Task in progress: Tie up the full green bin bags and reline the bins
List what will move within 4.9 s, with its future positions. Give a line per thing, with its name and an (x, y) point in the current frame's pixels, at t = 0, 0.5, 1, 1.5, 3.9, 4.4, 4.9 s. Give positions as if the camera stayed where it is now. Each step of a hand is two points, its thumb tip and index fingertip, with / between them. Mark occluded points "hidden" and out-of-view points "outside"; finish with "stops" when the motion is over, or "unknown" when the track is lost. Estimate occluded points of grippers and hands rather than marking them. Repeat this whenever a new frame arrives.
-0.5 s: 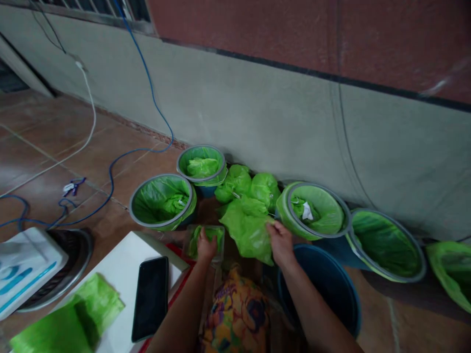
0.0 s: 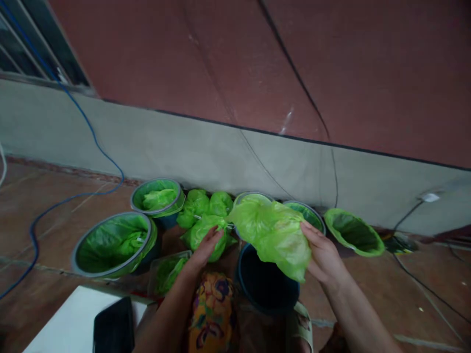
green plastic bin bag: (274, 233) (332, 286) outside outside (368, 328) outside outside
left hand: (228, 229)/(226, 222) (268, 245)/(261, 242) (306, 303)/(288, 287) (321, 342)/(307, 329) (257, 283)/(251, 270) outside/(397, 352) outside/(386, 347)
right hand: (296, 224)/(290, 220) (393, 268)/(390, 269) (452, 342)/(437, 325) outside outside outside outside/(392, 348)

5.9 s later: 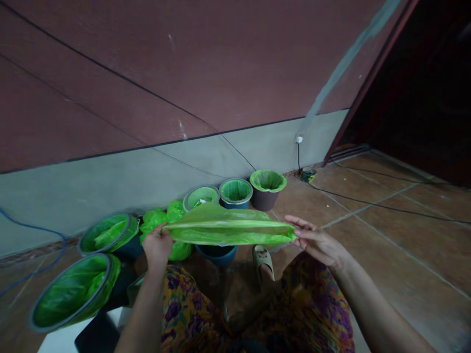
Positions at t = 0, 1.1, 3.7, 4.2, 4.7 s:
green plastic bin bag: (224, 227) (228, 232) (168, 320) (189, 265) (207, 229)
left hand: (166, 230)/(169, 223) (171, 229)/(172, 228) outside/(121, 338) (125, 265)/(110, 249) (142, 232)/(141, 218)
right hand: (293, 232)/(284, 219) (276, 270)/(260, 258) unknown

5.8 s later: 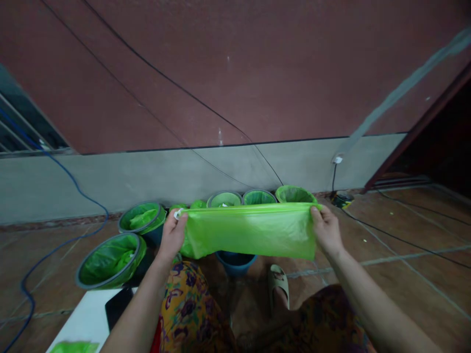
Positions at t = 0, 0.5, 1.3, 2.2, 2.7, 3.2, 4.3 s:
green plastic bin bag: (249, 231) (248, 243) (249, 247) (249, 251) (242, 242) (226, 242) (243, 242)
left hand: (187, 215)/(186, 217) (191, 214)/(194, 221) (194, 235)/(189, 221) (195, 248)/(198, 236) (195, 238)/(191, 239) (183, 235)/(183, 236) (231, 227)/(232, 224)
right hand: (312, 208)/(309, 214) (309, 209)/(310, 218) (293, 243)/(284, 231) (299, 247)/(290, 233) (290, 235)/(287, 237) unknown

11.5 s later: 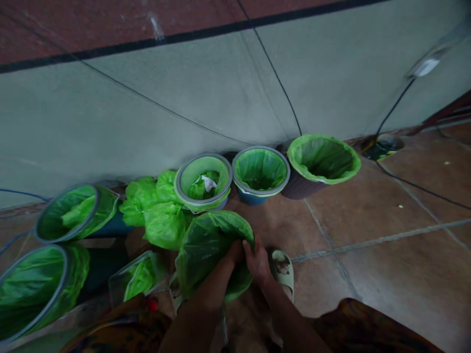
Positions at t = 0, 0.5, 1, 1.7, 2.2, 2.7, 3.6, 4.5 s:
green plastic bin bag: (212, 251) (218, 258) (219, 263) (224, 267) (226, 268) (226, 258) (231, 260) (230, 262)
blue plastic bin: (216, 260) (218, 261) (219, 266) (224, 269) (226, 270) (227, 261) (231, 262) (230, 264)
right hand: (248, 240)/(251, 230) (233, 219)/(232, 214) (244, 230)/(246, 222) (239, 229)/(240, 225) (210, 223)/(205, 217) unknown

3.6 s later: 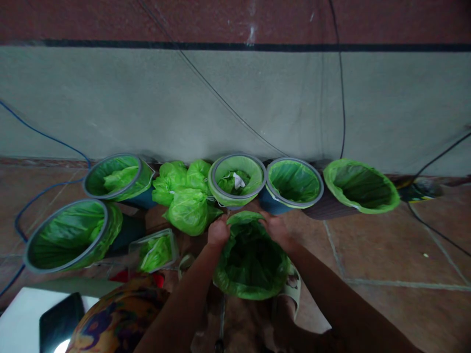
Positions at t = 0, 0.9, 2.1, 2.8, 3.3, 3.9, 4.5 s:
left hand: (230, 226)/(228, 220) (234, 221)/(239, 214) (233, 224)/(230, 210) (235, 221)/(235, 216) (232, 224)/(222, 212) (228, 219)/(227, 216) (223, 224)/(213, 213)
right hand: (261, 222)/(259, 216) (262, 221)/(259, 212) (265, 219)/(263, 217) (253, 218)/(249, 214) (273, 232)/(275, 228) (251, 214)/(249, 213) unknown

